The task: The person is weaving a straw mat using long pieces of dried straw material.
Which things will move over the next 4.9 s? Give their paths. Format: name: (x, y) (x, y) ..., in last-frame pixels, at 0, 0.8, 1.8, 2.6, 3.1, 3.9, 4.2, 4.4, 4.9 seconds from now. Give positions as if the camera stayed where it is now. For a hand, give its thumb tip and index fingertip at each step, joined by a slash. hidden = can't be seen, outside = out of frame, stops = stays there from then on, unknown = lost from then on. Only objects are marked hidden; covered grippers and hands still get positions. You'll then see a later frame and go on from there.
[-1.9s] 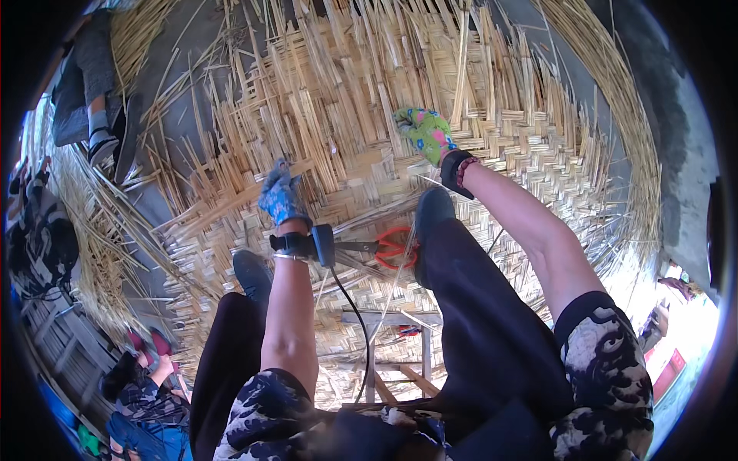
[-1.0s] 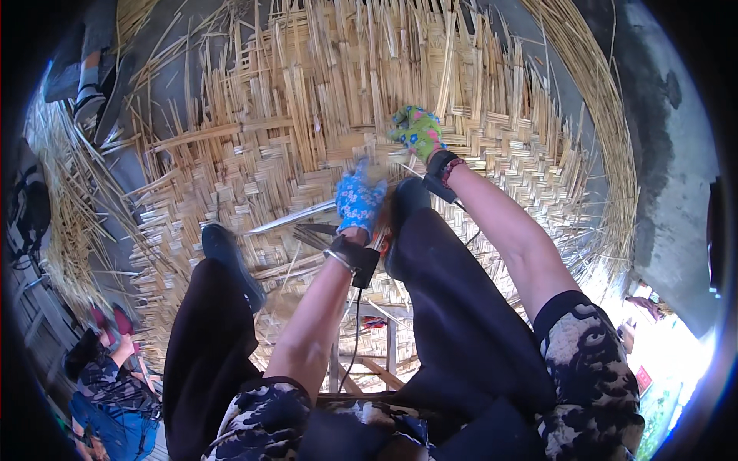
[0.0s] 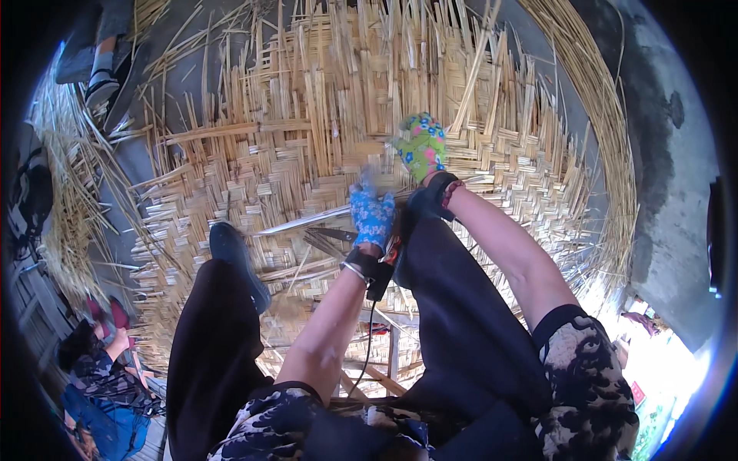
thin straw scrap: (300, 267) (300, 267) (300, 267) (300, 267) hidden hidden (289, 276) (259, 265) (296, 273)
left hand: (391, 196)/(368, 168) (381, 205)/(356, 183) (362, 214)/(346, 186) (336, 222)/(320, 205) (321, 230)/(322, 215) (320, 225)/(317, 211) (307, 212)/(307, 204) (280, 184)/(280, 175) (93, 234)/(98, 214)
right hand: (388, 140)/(400, 126) (388, 96)/(398, 91) (356, 147)/(381, 133) (339, 187)/(344, 161) (379, 178)/(379, 155) (368, 203)/(365, 198) (362, 199)/(362, 195) (366, 205)/(366, 200) (378, 216)/(371, 209)

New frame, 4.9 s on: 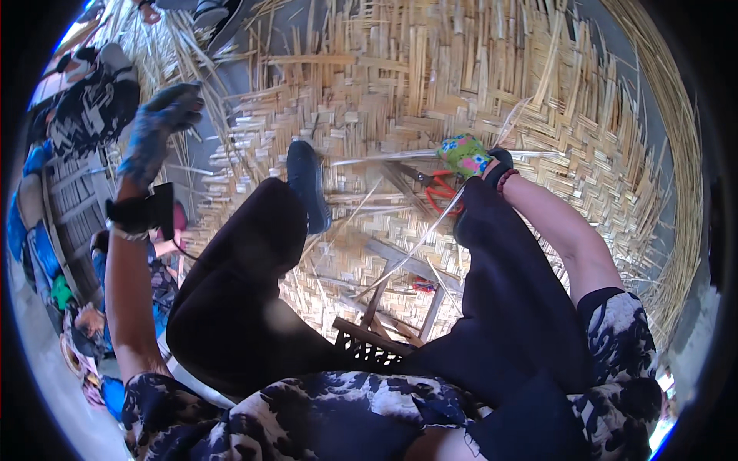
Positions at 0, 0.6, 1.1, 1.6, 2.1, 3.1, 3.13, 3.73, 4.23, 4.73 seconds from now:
long flat straw strip: hidden hidden hidden (541, 322) (543, 311) (617, 285) (603, 247) (482, 138) hidden hidden
left hand: (187, 99)/(195, 89) (43, 324)/(38, 311) (194, 243)/(200, 232) (207, 172)/(233, 124) (426, 260)/(448, 226) unknown
right hand: (453, 167)/(448, 160) (457, 173)/(452, 166) (574, 177)/(549, 174) (489, 337)/(491, 337) (499, 313)/(504, 314) (610, 321)/(610, 278) (610, 303)/(602, 265) (569, 253)/(563, 244) (563, 235)/(565, 233) (620, 303)/(641, 281)

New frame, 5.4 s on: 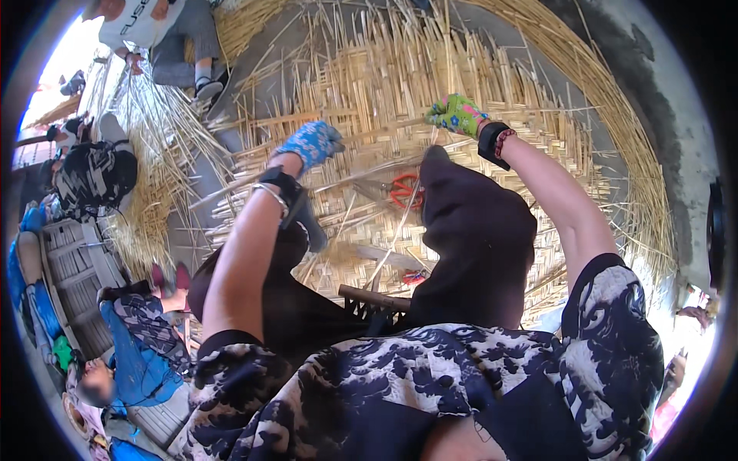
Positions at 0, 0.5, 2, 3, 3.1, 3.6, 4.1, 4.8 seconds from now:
orange-handled scissors: (397, 190) (397, 190) (458, 166) (458, 151) stops
long flat straw strip: (363, 134) (376, 173) (398, 137) (338, 82) (336, 89) (338, 105) (332, 114) (335, 135)
left hand: (341, 147)/(339, 144) (387, 184)/(387, 182) (398, 137)/(395, 140) (300, 19)/(303, 16) (311, 50)/(314, 47) (355, 115)/(358, 112) (357, 128)/(356, 126) (331, 124)/(326, 117)
right hand: (427, 120)/(430, 116) (420, 139)/(419, 134) (465, 162)/(453, 158) (381, 125)/(364, 131) (384, 134)/(371, 138) (383, 144)/(375, 143) (373, 154)/(365, 158) (365, 168)/(360, 172)

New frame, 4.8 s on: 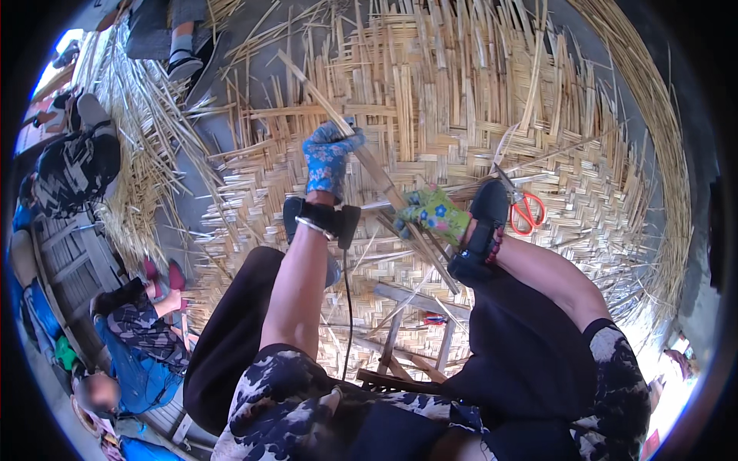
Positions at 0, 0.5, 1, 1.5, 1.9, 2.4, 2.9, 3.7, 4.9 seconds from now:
orange-handled scissors: (519, 203) (519, 203) (519, 203) (519, 203) (519, 203) (519, 203) (519, 203) (519, 203) (542, 235)
long flat straw strip: (363, 156) (365, 101) (336, 85) (475, 80) (465, 80) (451, 77) (474, 93) (405, 81) (500, 106)
left hand: (358, 135)/(350, 122) (387, 134)/(388, 122) (379, 135)/(380, 126) (378, 122)/(377, 115) (406, 114)/(395, 96) (426, 127)/(419, 114) (441, 136)/(429, 128) (452, 159)/(452, 147) (551, 177)/(549, 173)
right hand: (404, 217)/(396, 216) (394, 197)/(389, 188) (398, 205)/(392, 195) (430, 149)/(430, 146) (435, 146)/(431, 143) (424, 140)/(433, 140) (422, 146)/(433, 143) (456, 178)/(452, 171) (531, 230)/(533, 218)

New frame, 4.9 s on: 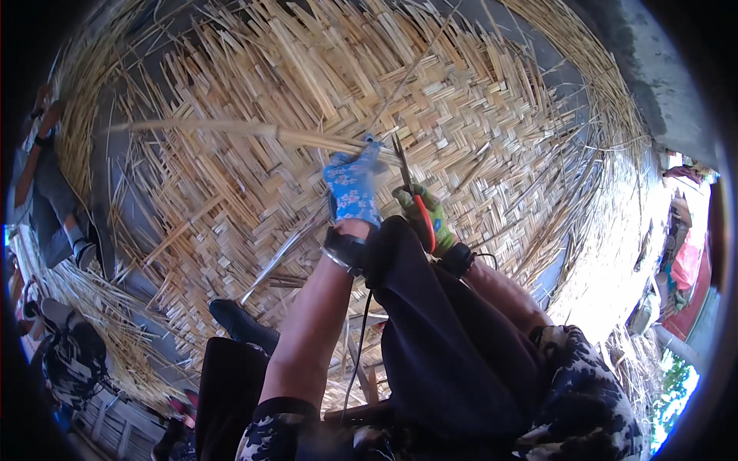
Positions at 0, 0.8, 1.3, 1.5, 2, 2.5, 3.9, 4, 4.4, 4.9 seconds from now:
orange-handled scissors: (415, 202) (411, 238) (411, 238) (411, 238) (411, 238) (411, 238) hidden hidden hidden hidden
long flat straw strip: (271, 133) (265, 124) (239, 128) (241, 130) (252, 132) (231, 155) hidden hidden hidden hidden
left hand: (374, 147)/(372, 143) (292, 215)/(296, 212) (218, 179)/(214, 172) (237, 188)/(234, 187) (237, 202)/(238, 202) (237, 200)/(238, 202) (291, 265)/(290, 256) (290, 266)/(290, 255) (282, 275)/(272, 268) (281, 274)/(274, 268)
right hand: (402, 205)/(400, 190) (298, 177)/(283, 176) (250, 187)/(256, 179) (255, 188)/(252, 183) (251, 188)/(253, 182) (265, 191)/(256, 187) (279, 214)/(278, 208) (281, 212)/(282, 205) (267, 219)/(267, 208) (265, 226)/(265, 214)

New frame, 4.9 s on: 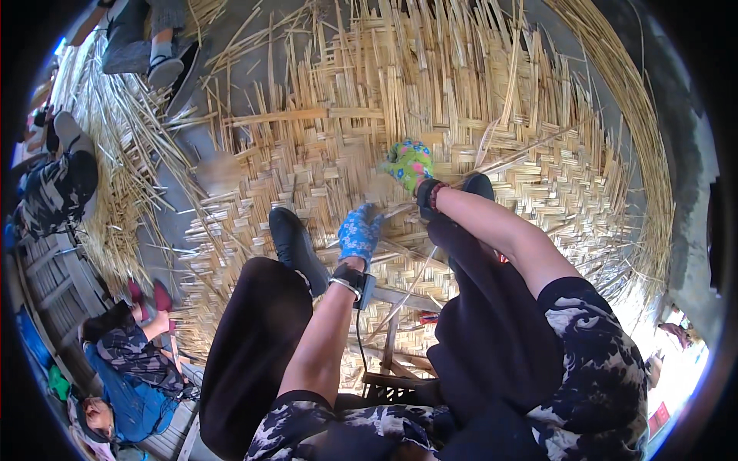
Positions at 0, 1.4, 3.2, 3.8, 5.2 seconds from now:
left hand: (379, 217)/(372, 209) (373, 190)/(368, 194) (353, 107)/(356, 96) (336, 106)/(336, 99) (297, 142)/(291, 137)
right hand: (385, 167)/(391, 158) (467, 197)/(465, 190) (368, 110)/(372, 105) (368, 94)/(371, 93) (327, 136)/(330, 127)

